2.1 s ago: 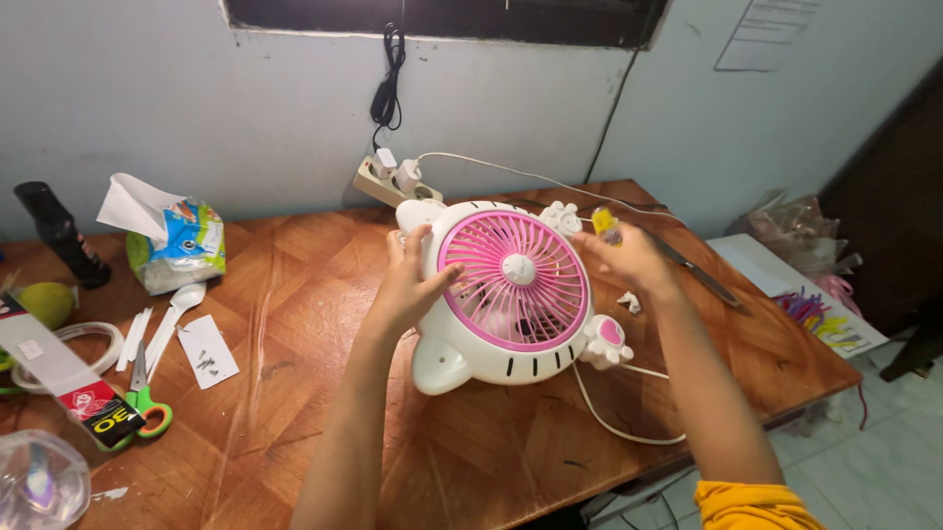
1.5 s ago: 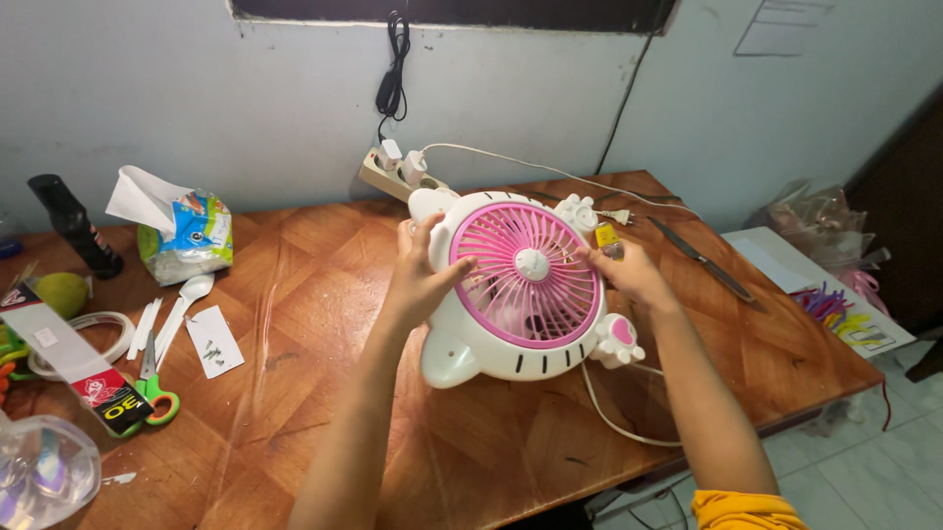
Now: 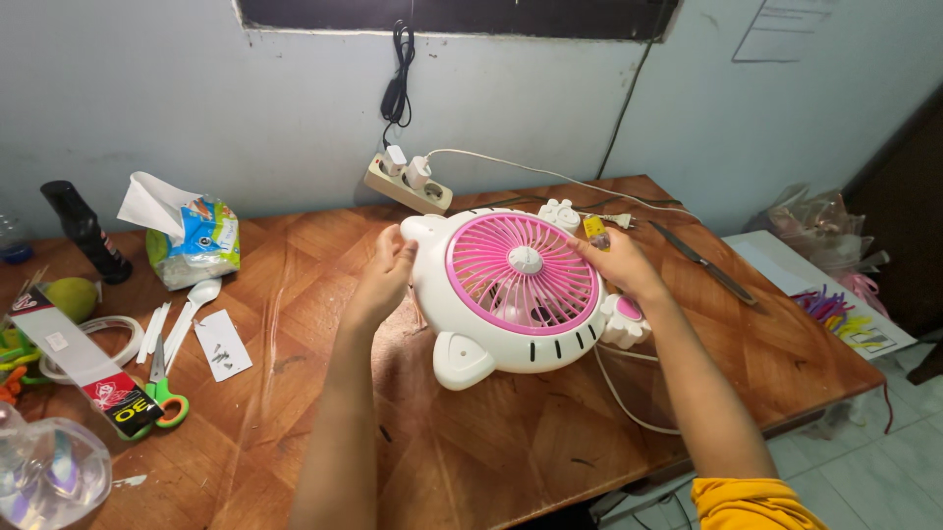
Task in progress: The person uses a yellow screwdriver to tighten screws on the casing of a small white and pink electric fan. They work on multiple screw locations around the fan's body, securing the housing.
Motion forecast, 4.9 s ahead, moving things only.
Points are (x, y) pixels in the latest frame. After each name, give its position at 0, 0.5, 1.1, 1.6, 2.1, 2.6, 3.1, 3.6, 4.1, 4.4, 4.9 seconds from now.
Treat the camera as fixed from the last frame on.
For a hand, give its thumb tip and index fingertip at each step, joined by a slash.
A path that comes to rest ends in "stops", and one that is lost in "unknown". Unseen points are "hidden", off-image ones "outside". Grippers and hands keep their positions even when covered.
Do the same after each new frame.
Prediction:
yellow screwdriver: (595, 231) (588, 229) (587, 231) (587, 231) (588, 232) (589, 231) (592, 233) (590, 231) (601, 218) (598, 164) (465, 142)
left hand: (411, 245)/(398, 226) (403, 284)/(390, 277) (407, 294)/(404, 282) (417, 288)/(413, 275) (414, 270)/(408, 260) (425, 296)/(419, 284) (440, 304)/(432, 288) (445, 305)/(433, 276) (431, 303)/(423, 279) (434, 299)/(429, 281) (424, 290)/(422, 270)
right hand: (569, 243)/(576, 241) (563, 241)/(586, 239) (562, 241)/(585, 244) (563, 240)/(584, 242) (564, 241)/(584, 241) (564, 242)/(585, 243) (566, 243)/(587, 244) (566, 240)/(583, 240) (580, 223)/(603, 229) (577, 168)/(586, 172) (452, 116)/(470, 119)

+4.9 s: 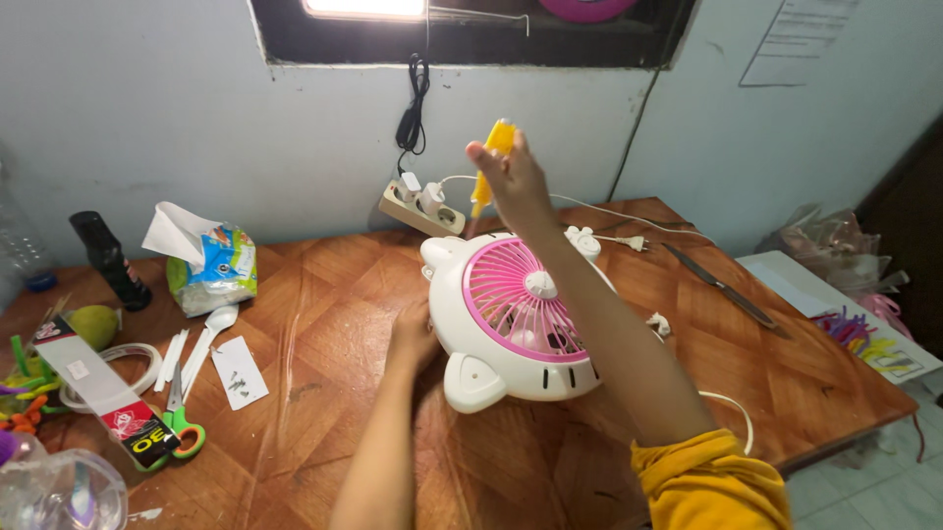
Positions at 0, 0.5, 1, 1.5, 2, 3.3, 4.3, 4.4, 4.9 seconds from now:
yellow screwdriver: (488, 171) (480, 184) (511, 177) (450, 245) (286, 305) (249, 312) (230, 341) stops
left hand: (445, 316)/(442, 296) (443, 311)/(443, 302) (393, 293)/(392, 294) (346, 292)/(354, 296) (264, 314)/(270, 317) (175, 342)/(179, 346) (177, 346)/(167, 349) stops
right hand: (476, 147)/(492, 148) (468, 166)/(486, 173) (512, 141)/(511, 150) (420, 234)/(424, 227) (275, 325)/(279, 292) (236, 333)/(256, 322) (234, 362)/(255, 348) stops

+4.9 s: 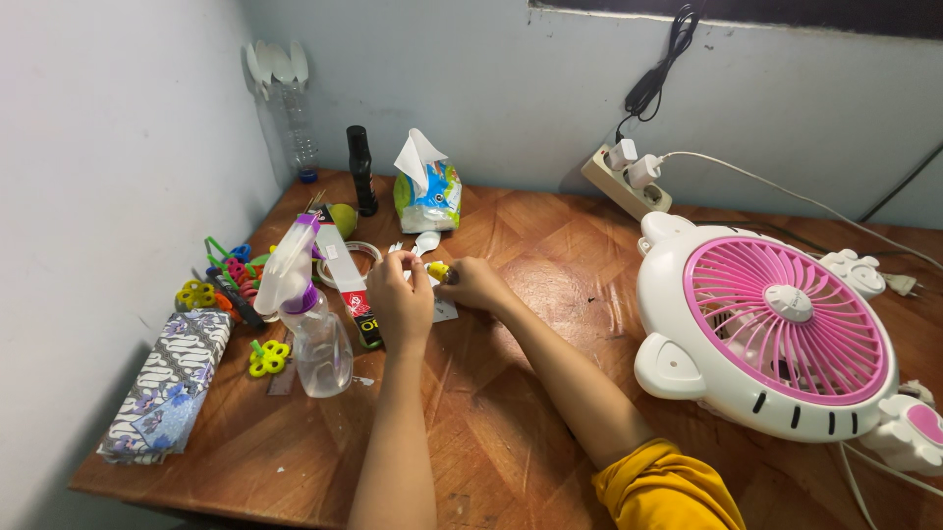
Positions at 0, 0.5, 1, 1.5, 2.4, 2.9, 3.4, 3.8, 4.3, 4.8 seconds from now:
yellow screwdriver: (438, 272) (466, 229) (687, 215) (793, 208) (821, 217) (734, 171) (738, 173) (730, 173) stops
small metal screw: hidden hidden (641, 307) (688, 294) (763, 275) (699, 236) (686, 231) hidden hidden hidden
left hand: (418, 260)/(412, 260) (422, 259)/(414, 259) (501, 278)/(495, 275) (599, 281)/(591, 278) (601, 288)/(597, 284) (608, 297)/(602, 294) (625, 264)/(616, 255) (672, 276)/(648, 275) (660, 283)/(649, 302) (644, 284)/(646, 296)
right hand: (439, 291)/(453, 282) (446, 238)/(472, 238) (674, 189)/(672, 192) (790, 192)/(776, 205) (825, 196)/(807, 214) (723, 161)/(755, 131) (739, 166)/(770, 128) (726, 168)/(758, 128) (722, 171)/(765, 133) (717, 167)/(761, 120)

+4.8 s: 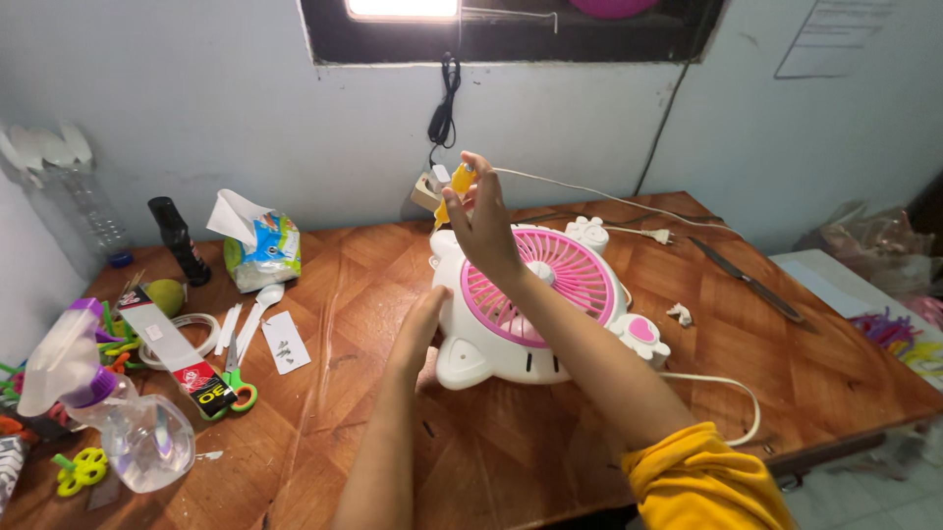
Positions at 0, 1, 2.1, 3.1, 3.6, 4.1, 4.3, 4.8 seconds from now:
yellow screwdriver: (454, 194) (453, 196) (452, 197) (429, 204) (440, 202) stops
left hand: (444, 290)/(456, 298) (449, 294)/(428, 270) (452, 294)/(439, 269) stops
right hand: (447, 191)/(466, 152) (444, 199)/(460, 159) (443, 198)/(456, 155) (424, 197)/(416, 165) (418, 200)/(429, 164) (438, 190)/(441, 161) (438, 191)/(435, 164) (419, 205)/(439, 164)

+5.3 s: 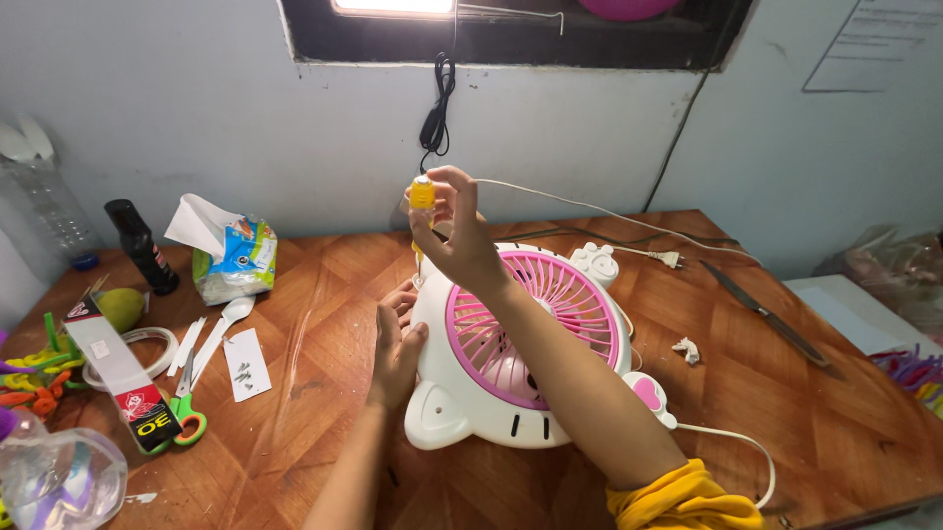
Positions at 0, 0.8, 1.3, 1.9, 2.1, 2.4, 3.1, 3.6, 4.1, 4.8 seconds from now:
right hand: (413, 216)/(432, 175) (411, 218)/(420, 176) (421, 218)/(416, 188) (405, 223)/(428, 181) (415, 218)/(425, 177) (419, 217)/(420, 181) (419, 218)/(440, 176) (420, 217)/(431, 181) stops

